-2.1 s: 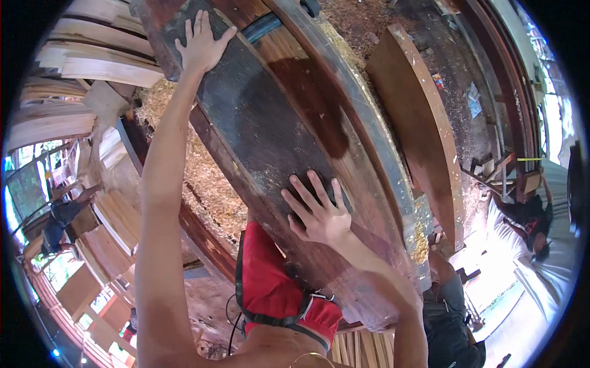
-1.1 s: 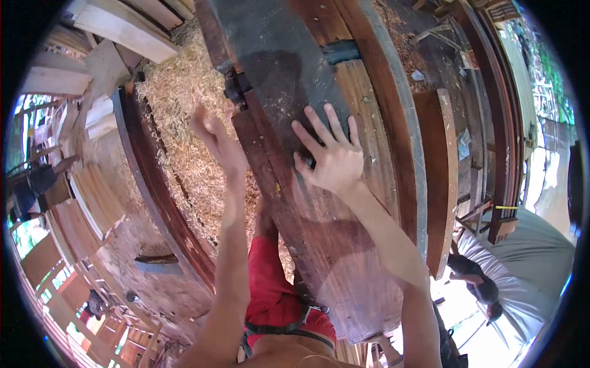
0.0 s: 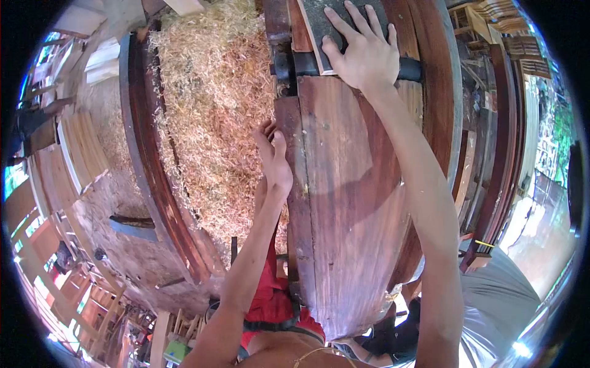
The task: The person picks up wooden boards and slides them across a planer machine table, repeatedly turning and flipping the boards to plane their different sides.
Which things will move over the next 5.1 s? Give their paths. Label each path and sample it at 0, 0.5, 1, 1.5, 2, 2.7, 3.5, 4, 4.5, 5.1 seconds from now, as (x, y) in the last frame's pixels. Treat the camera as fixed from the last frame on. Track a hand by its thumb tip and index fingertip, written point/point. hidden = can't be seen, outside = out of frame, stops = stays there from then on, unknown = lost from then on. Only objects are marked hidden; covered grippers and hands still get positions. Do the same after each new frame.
wooden board with one dark face: (336, 14) outside outside hidden (530, 57) (442, 304) (354, 304) (355, 286) (366, 252) (394, 183)
left hand: (277, 129)/(267, 120) (237, 33)/(239, 42) outside outside unknown
right hand: (330, 41)/(335, 8) outside (271, 13)/outside outside (498, 280)/(501, 255) outside/(428, 367) (346, 339)/(344, 336) (332, 325)/(341, 319) (333, 306)/(347, 296) (332, 246)/(353, 225)

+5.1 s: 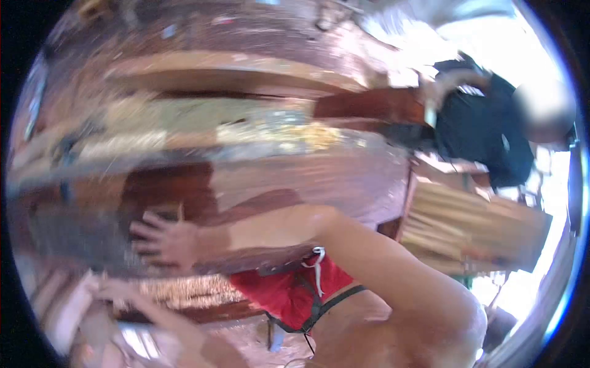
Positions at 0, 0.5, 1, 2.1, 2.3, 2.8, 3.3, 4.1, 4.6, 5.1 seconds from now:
wooden board with one dark face: (101, 237) (56, 246) (47, 247) (27, 249) (29, 270) hidden (60, 333) (193, 302) (237, 250) (199, 246)
left hand: (91, 275)/(90, 283) (128, 270)/(130, 280) (128, 268)/(129, 276) (54, 282)/(60, 276) (51, 280)/(56, 271) unknown
right hand: (170, 272)/(146, 258) (107, 266)/(90, 259) (76, 258)/(62, 253) (39, 248)/(35, 218) (58, 291)/(44, 260) unknown

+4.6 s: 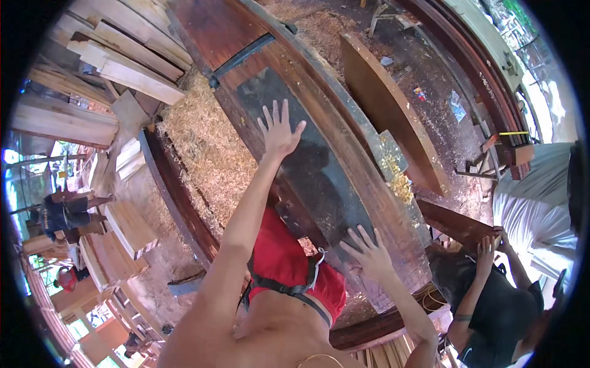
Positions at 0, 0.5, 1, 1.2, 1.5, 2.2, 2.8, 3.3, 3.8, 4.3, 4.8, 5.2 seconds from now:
wooden board with one dark face: (309, 166) (297, 141) (251, 75) (236, 59) (223, 47) (207, 33) (189, 24) (170, 26) (221, 53) (214, 73) (299, 136) (305, 171)
left hand: (304, 122)/(283, 100) (288, 98)/(269, 79) (235, 48)/(216, 41) (225, 95)/(213, 101) (229, 100)/(218, 104) (230, 100)/(218, 104) (184, 49)/(195, 55) (175, 33)/(174, 47) (191, 99)/(187, 75) (199, 38)/(200, 51) (267, 137)/(289, 137) (295, 128)/(259, 125)
right hand: (352, 264)/(341, 247) (326, 221)/(324, 202) (270, 134)/(268, 115) (255, 112)/(252, 95) (237, 88)/(236, 73) (211, 53)/(211, 42) (192, 43)/(209, 37) (192, 29)/(191, 43) (228, 89)/(235, 100) (232, 91)/(247, 102) (355, 258)/(385, 227) (367, 260)/(379, 239)

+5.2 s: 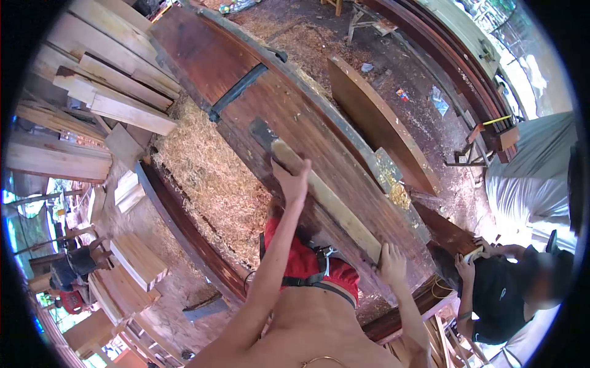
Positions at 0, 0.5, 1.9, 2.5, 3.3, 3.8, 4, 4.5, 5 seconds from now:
wooden board with one dark face: (318, 198) (310, 182) (337, 137) (307, 111) (300, 102) (325, 128) (313, 115) (238, 51) (224, 43)
left hand: (305, 162)/(270, 160) (311, 167)/(273, 158) (351, 149)/(314, 133) (315, 112)/(282, 102) (316, 121)/(297, 115) (350, 152)/(316, 136) (339, 140)/(308, 126) (265, 154)/(256, 152) (250, 165)/(236, 170)
right hand: (378, 264)/(386, 245) (268, 104)/(277, 86) (388, 220)/(403, 203) (356, 180)/(373, 168) (343, 163)/(359, 151) (375, 205)/(392, 193) (367, 195)/(387, 181) (255, 71)/(272, 56) (235, 54)/(249, 35)

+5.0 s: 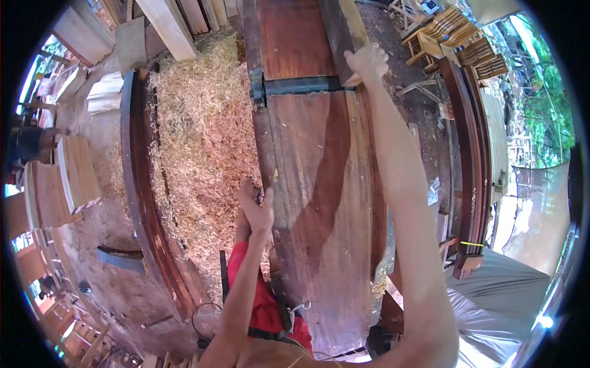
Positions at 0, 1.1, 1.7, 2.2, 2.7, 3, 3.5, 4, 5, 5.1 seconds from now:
wooden board with one dark face: (346, 28) (373, 107) (341, 23) (364, 68) (380, 214) (383, 171) (361, 69) (340, 20) (380, 230) (380, 220)
left hand: (269, 189)/(247, 180) (367, 164)/(339, 138) (283, 181)/(255, 171) (335, 174)/(310, 149) (390, 257)/(368, 219) (392, 190)/(363, 154) (280, 176)/(252, 165) (282, 173)/(254, 162) (394, 251)/(369, 213) (393, 240)/(368, 199)
right hand: (347, 50)/(377, 46) (370, 180)/(395, 182) (343, 41)/(373, 38) (366, 140)/(391, 138) (368, 305)/(387, 302) (373, 257)/(395, 257) (358, 100)/(385, 99) (341, 40)/(372, 37) (365, 312)/(385, 311) (367, 306)/(387, 306)

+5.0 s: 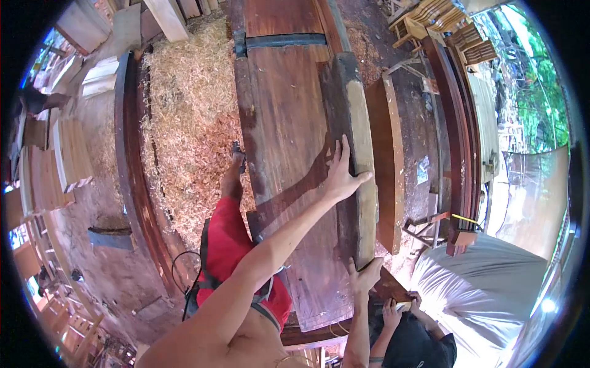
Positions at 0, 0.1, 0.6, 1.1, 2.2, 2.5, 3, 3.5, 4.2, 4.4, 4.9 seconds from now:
wooden board with one dark face: (355, 156) (354, 145) (338, 62) (329, 19) (345, 77) (326, 17) outside outside (286, 75) stops
left hand: (371, 175)/(340, 135) (369, 163)/(337, 122) (351, 120)/(331, 101) (349, 81)/(329, 65) (344, 80)/(327, 60) (253, 102)/(236, 93) (254, 109)/(236, 110) (253, 110)/(234, 106) (288, 133)/(293, 123) (296, 135)/(291, 118) (299, 139)/(281, 116)
right hand: (350, 258)/(372, 257) (351, 249)/(373, 250) (344, 139)/(366, 141) (347, 81)/(358, 80) (345, 159)/(371, 158) (328, 60)/(354, 59) (315, 18)/(342, 14) outside (343, 139)/(341, 135) (343, 141)/(332, 137) (328, 140)/(316, 140)

